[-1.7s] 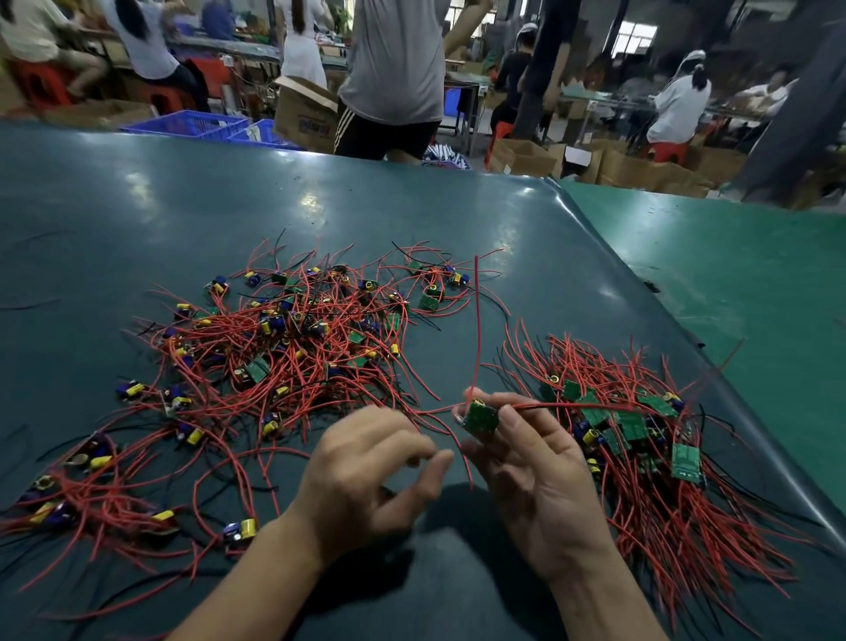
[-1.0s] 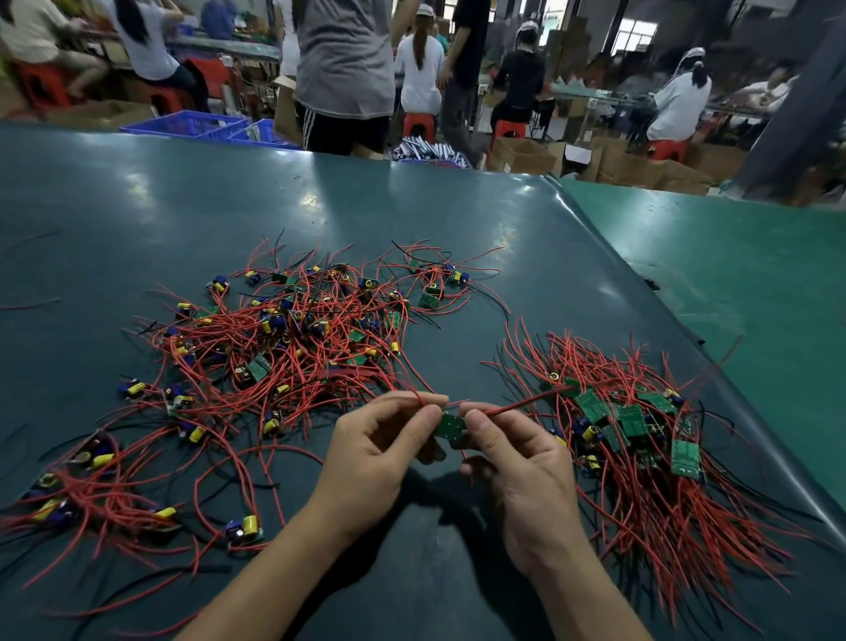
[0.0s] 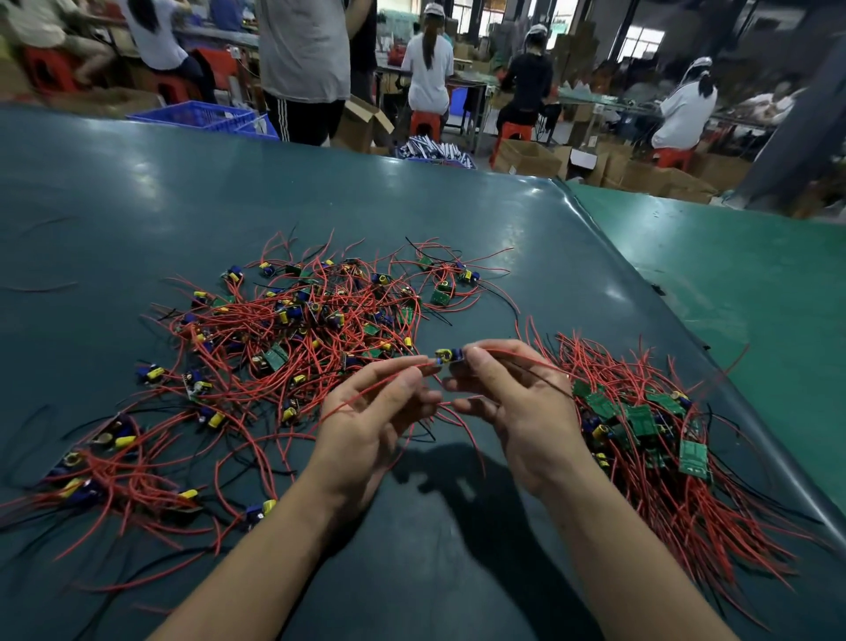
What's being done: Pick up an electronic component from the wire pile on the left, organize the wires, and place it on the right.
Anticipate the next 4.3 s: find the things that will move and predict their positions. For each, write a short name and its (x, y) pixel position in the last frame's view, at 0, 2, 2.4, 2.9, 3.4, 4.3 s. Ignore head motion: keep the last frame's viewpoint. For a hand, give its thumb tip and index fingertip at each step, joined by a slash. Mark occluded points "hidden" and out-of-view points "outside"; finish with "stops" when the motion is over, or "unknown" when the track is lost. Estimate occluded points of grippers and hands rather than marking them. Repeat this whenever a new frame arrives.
small green circuit board with red wires: (449, 355) (470, 295) stops
small green circuit board with red wires: hidden (296, 264) (449, 396) (440, 400) (438, 393) (455, 395)
left hand: (414, 381)/(428, 364) (407, 408)/(428, 397) (449, 411)/(450, 392) (426, 388)/(426, 388) (439, 406)/(435, 383) (439, 408)/(446, 386)
right hand: (469, 356)/(467, 352) (298, 247)/(301, 241) (454, 410)/(446, 388) (476, 402)/(489, 401) (482, 390)/(480, 392) (475, 396)/(471, 398)

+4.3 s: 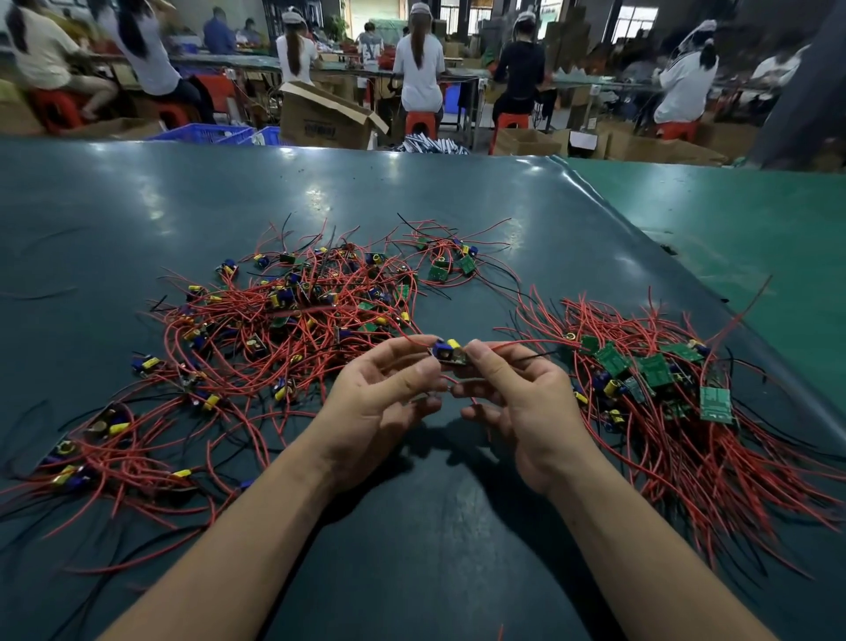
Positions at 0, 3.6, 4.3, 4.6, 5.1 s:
small green circuit board with red wires: (448, 352) hidden (459, 274) stops
small green circuit board with red wires: hidden (385, 262) (456, 371) (454, 372) (437, 373)
left hand: (432, 366)/(439, 346) (388, 333)/(395, 315) (460, 381)/(457, 358) (455, 378)/(452, 364) (415, 346)/(417, 350)
right hand: (469, 349)/(466, 353) (383, 250)/(380, 237) (464, 367)/(467, 372) (462, 372)/(450, 361) (460, 370)/(461, 370)

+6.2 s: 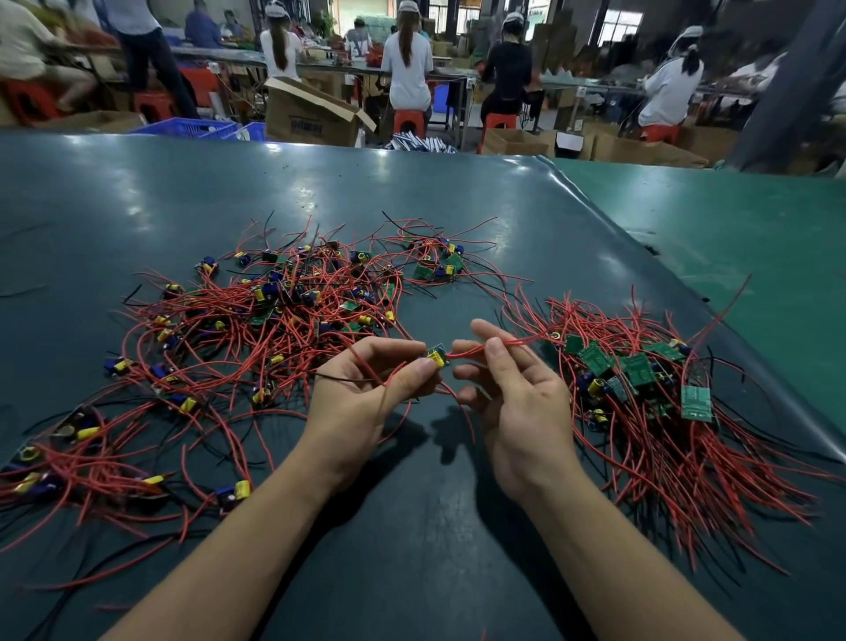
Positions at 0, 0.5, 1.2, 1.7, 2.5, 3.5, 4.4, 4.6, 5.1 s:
small green circuit board with red wires: (435, 358) (439, 367) (441, 367) (442, 377) (429, 366) (414, 403) (421, 422) (424, 423) (432, 426)
left hand: (429, 368)/(424, 352) (437, 380)/(429, 361) (447, 388)/(435, 361) (440, 397)/(433, 383) (420, 373)/(423, 364) (433, 365)/(439, 367) (438, 373)/(449, 401) (455, 388)/(452, 403) (454, 382)/(454, 407)
right hand: (483, 342)/(468, 330) (452, 363)/(446, 366) (536, 324)/(534, 326) (545, 320)/(538, 333) (463, 358)/(450, 361) (444, 365)/(424, 377) (446, 366)/(433, 374) (449, 367)/(441, 381) (507, 333)/(489, 347)

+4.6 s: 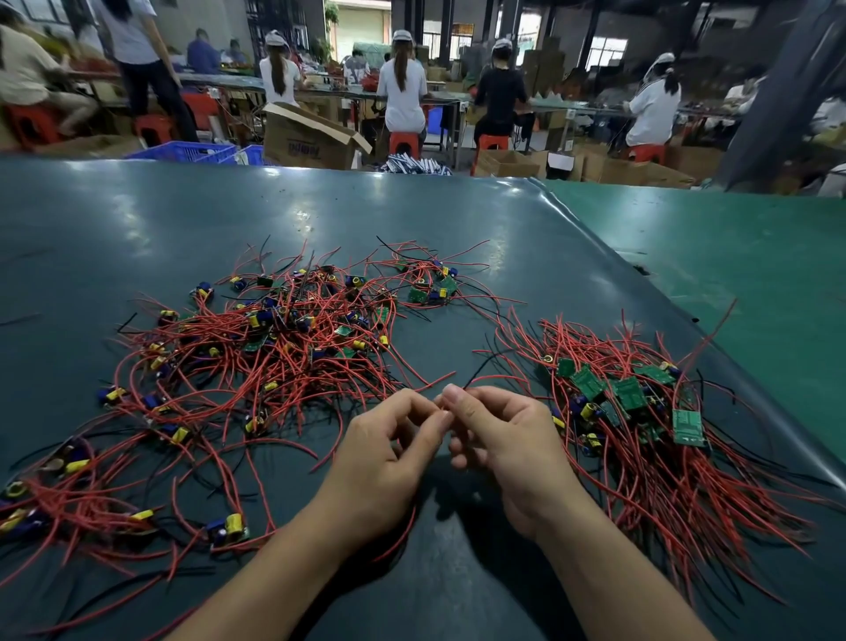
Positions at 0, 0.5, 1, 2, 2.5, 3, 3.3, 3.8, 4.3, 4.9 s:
small green circuit board with red wires: (418, 452) (426, 454) (432, 485) (406, 444) (456, 398) (628, 396) stops
small green circuit board with red wires: (155, 404) (155, 404) (155, 404) (155, 404) (155, 404) (155, 404) (163, 396) (177, 383) (189, 370) (159, 346)
left hand: (448, 415)/(445, 431) (447, 410)/(448, 435) (468, 440)/(462, 468) (424, 402)/(429, 423) (397, 362)/(403, 353) (353, 358)/(356, 347) (233, 356)/(219, 357) (185, 392)/(159, 405) (202, 371)/(183, 363) (175, 350)/(140, 315)
right hand: (443, 394)/(434, 408) (499, 358)/(482, 373) (523, 353)/(521, 385) (557, 342)/(547, 356) (434, 404)/(444, 438) (570, 359)/(545, 367) (535, 360)/(508, 374) (504, 369)/(483, 388) (497, 372)/(476, 393) (484, 375)/(465, 399)

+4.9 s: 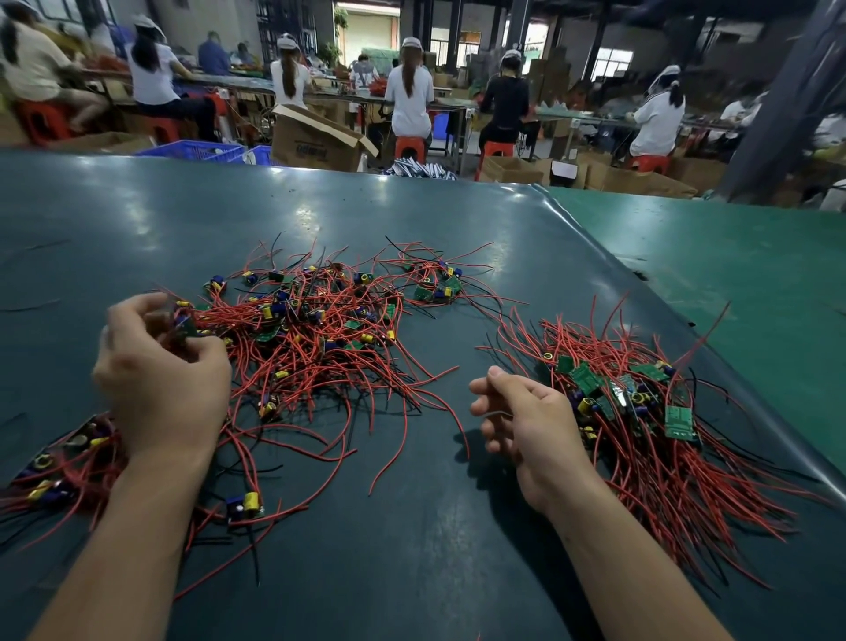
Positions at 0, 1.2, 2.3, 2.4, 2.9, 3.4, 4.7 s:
small green circuit board with red wires: (185, 328) (325, 355) (458, 370) (451, 368) (400, 345) (446, 395) (426, 396)
left hand: (195, 335)/(163, 301) (348, 364)/(318, 340) (430, 379)/(432, 372) (418, 370)/(418, 366) (393, 365)/(388, 346) (431, 392)/(440, 397) (421, 384)/(411, 401)
right hand: (487, 368)/(468, 390) (466, 376)/(455, 400) (472, 367)/(461, 363) (467, 370)/(464, 366) (436, 402)/(443, 394) (450, 381)/(445, 375) (531, 345)/(515, 349)

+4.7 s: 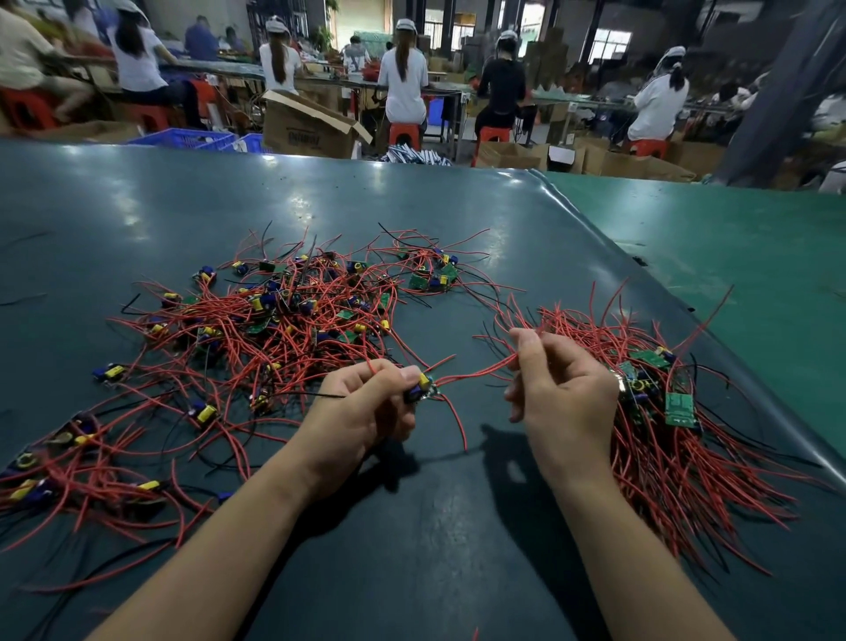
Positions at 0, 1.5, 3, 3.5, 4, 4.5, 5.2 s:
small green circuit board with red wires: (420, 387) (439, 441) (414, 438) (404, 447) (400, 445) (413, 442) (447, 364)
left hand: (416, 374)/(405, 392) (452, 406)/(452, 438) (443, 408)/(441, 427) (435, 420)/(430, 438) (430, 417)/(425, 436) (428, 402)/(432, 419) (421, 384)/(432, 369)
right hand: (529, 333)/(513, 337) (441, 399)/(416, 409) (496, 345)/(482, 356) (503, 338)/(503, 356) (503, 339)/(500, 349) (431, 382)/(428, 398) (443, 369)/(449, 401)

